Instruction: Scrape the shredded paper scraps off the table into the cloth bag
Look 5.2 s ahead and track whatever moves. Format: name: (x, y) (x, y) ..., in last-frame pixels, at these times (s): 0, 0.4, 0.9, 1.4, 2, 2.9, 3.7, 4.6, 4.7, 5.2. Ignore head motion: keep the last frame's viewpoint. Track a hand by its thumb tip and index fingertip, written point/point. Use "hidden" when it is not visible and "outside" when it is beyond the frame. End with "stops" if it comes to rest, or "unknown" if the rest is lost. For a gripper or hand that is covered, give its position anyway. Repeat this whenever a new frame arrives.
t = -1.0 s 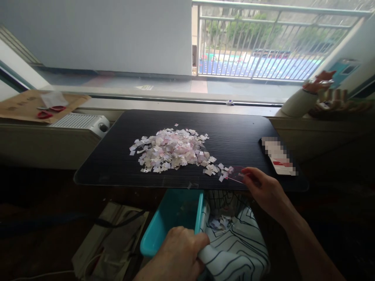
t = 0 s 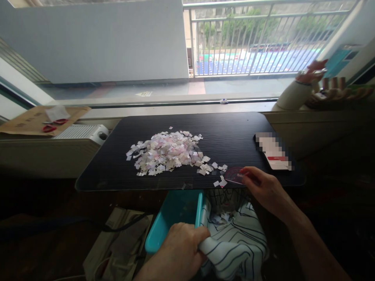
teal plastic bin: (178, 215) (177, 215) (177, 215) (176, 214) (183, 214) (206, 210) (204, 210) (195, 212) (189, 213) (180, 213)
striped cloth bag: (233, 238) (233, 238) (232, 236) (232, 237) (239, 241) (262, 248) (260, 248) (248, 245) (243, 246) (234, 249)
translucent pink protractor: (236, 176) (236, 183) (234, 180) (228, 177) (234, 172) (224, 180) (229, 178) (206, 183) (198, 184) (193, 195)
left hand: (203, 251)/(203, 256) (203, 252)/(205, 256) (203, 251)/(204, 254) (203, 251)/(204, 255) (207, 253)/(208, 256) (232, 260)/(228, 256) (231, 261)/(227, 258) (219, 261)/(217, 260) (213, 259)/(211, 258) (204, 257)/(203, 255)
right hand: (243, 178)/(240, 174) (243, 184)/(239, 181) (243, 182)/(239, 178) (238, 181)/(234, 179) (243, 177)/(239, 173) (235, 179)/(230, 175) (237, 185)/(233, 180) (215, 183)/(210, 181) (208, 183)/(202, 181) (205, 192)/(199, 191)

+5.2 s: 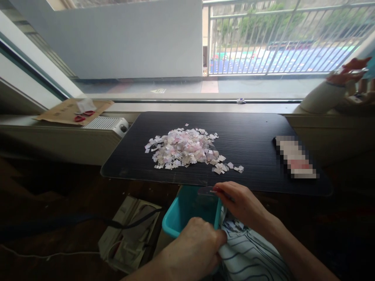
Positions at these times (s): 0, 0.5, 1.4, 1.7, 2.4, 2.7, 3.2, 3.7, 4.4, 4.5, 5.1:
striped cloth bag: (249, 250) (254, 242) (252, 240) (253, 241) (253, 241) (255, 241) stops
translucent pink protractor: (209, 191) (255, 173) (259, 170) (261, 171) (259, 167) (265, 169) (268, 174) (258, 165) (261, 174) (260, 165) (260, 160)
right hand: (221, 190)/(215, 188) (264, 177)/(259, 173) (267, 175)/(264, 170) (270, 176)/(266, 171) (267, 171)/(264, 166) (275, 173)/(272, 168) (278, 178)/(274, 173) (269, 170)/(265, 165) (274, 176)/(269, 172) (271, 171)/(267, 167) (267, 164)/(265, 160)

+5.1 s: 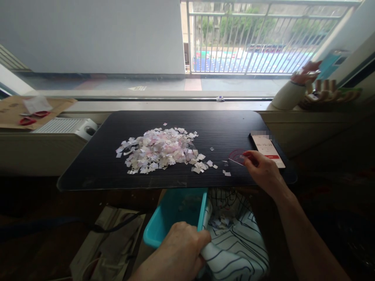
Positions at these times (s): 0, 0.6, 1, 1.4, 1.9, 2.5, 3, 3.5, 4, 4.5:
teal plastic bin: (178, 213) (179, 213) (179, 213) (182, 212) (176, 212) (174, 212) (173, 212) (171, 211) (183, 211) (190, 209)
striped cloth bag: (234, 238) (234, 238) (235, 238) (239, 237) (231, 232) (229, 231) (229, 231) (226, 230) (240, 235) (243, 236)
translucent pink protractor: (237, 157) (237, 155) (245, 161) (243, 174) (239, 171) (235, 182) (228, 167) (233, 178) (229, 159) (229, 166)
left hand: (197, 252)/(201, 257) (196, 252)/(200, 257) (198, 253)/(201, 257) (202, 251)/(205, 254) (199, 244)/(201, 249) (199, 245)/(200, 248) (198, 244)/(199, 248) (197, 244)/(197, 249) (205, 249)/(207, 251) (214, 253)/(211, 251)
right hand: (243, 159)/(241, 156) (243, 157)/(240, 154) (250, 161)/(248, 157) (250, 176)/(247, 171) (249, 176)/(245, 173) (247, 182)/(243, 179) (238, 171)/(233, 169) (243, 184)/(239, 181) (235, 159)/(231, 157) (239, 167)/(234, 164)

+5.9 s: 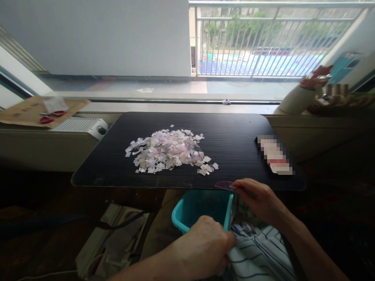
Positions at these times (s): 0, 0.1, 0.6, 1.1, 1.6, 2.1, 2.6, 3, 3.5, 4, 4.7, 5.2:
teal plastic bin: (203, 209) (199, 210) (181, 214) stops
striped cloth bag: (260, 246) (255, 245) (237, 241) (236, 241) (237, 240) (237, 242) (236, 241) stops
translucent pink protractor: (226, 186) (229, 170) (234, 165) (227, 164) (235, 164) (235, 164) (236, 164) (235, 167) (222, 168) (225, 168) (224, 168) (225, 174)
left hand: (226, 256)/(222, 252) (223, 257)/(218, 253) (199, 256)/(204, 257) stops
right hand: (238, 186)/(233, 184) (237, 177)/(233, 174) (242, 168)/(239, 166) (236, 166)/(232, 164) (244, 166)/(240, 164) (244, 167)/(240, 164) (246, 167)/(243, 164) (242, 169)/(239, 166) (232, 170)/(228, 167) (233, 171)/(229, 168) (233, 170)/(229, 167) (236, 177)/(231, 173)

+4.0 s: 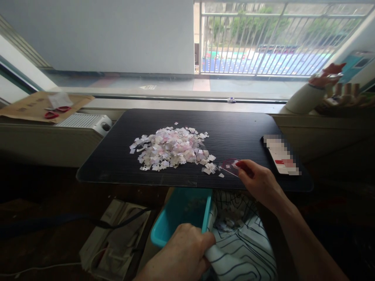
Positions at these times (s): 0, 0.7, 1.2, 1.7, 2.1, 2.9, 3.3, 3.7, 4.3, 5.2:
teal plastic bin: (184, 213) (184, 213) (184, 213) (181, 211) (182, 210) (181, 209) stops
striped cloth bag: (241, 239) (242, 240) (241, 239) (236, 235) (238, 234) (235, 232) (235, 231) (233, 230) (233, 232) (233, 234)
translucent pink protractor: (230, 168) (229, 167) (230, 174) (247, 165) (250, 161) (241, 184) (239, 185) (238, 186) (229, 173) (228, 173)
left hand: (201, 256)/(207, 256) (201, 257)/(207, 258) (203, 255)/(208, 256) (204, 247)/(205, 251) (204, 245)/(206, 250) (206, 242)/(207, 244) (206, 241)/(206, 244) (205, 240)/(204, 243) (203, 241)/(202, 245) (202, 247)/(203, 247)
right hand: (238, 171)/(234, 167) (238, 170)/(234, 166) (242, 177)/(236, 173) (254, 167)/(249, 163) (257, 166)/(253, 162) (250, 184)/(243, 182) (250, 186)/(244, 185) (249, 189)/(244, 188) (240, 177)/(234, 176) (239, 177)/(233, 174)

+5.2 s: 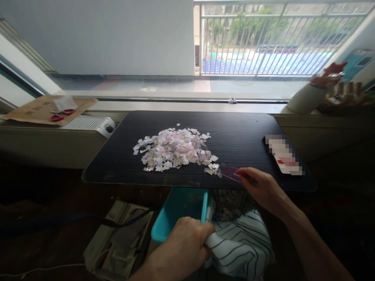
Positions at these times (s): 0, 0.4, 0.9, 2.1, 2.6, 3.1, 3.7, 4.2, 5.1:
teal plastic bin: (182, 210) (200, 210) (200, 210) (202, 210) (202, 210) (202, 211) (201, 210) (199, 210) (195, 209)
striped cloth bag: (237, 234) (257, 243) (259, 243) (260, 243) (260, 244) (260, 243) (259, 243) (257, 244) (251, 238)
translucent pink protractor: (231, 173) (226, 184) (234, 171) (227, 174) (237, 172) (224, 174) (226, 180) (217, 185) (225, 173)
left hand: (206, 246)/(207, 246) (225, 257)/(222, 254) (226, 256)/(224, 253) (226, 259)/(225, 253) (227, 258)/(224, 253) (227, 257)/(225, 254) (226, 257)/(225, 253) (224, 256)/(223, 252) (220, 254)/(219, 248)
right hand: (242, 177)/(237, 174) (238, 184)/(232, 184) (242, 172)/(237, 170) (238, 178)/(232, 176) (245, 175)/(239, 171) (235, 179)/(228, 177) (236, 184)/(230, 183) (228, 185)/(222, 186) (231, 177)/(226, 176)

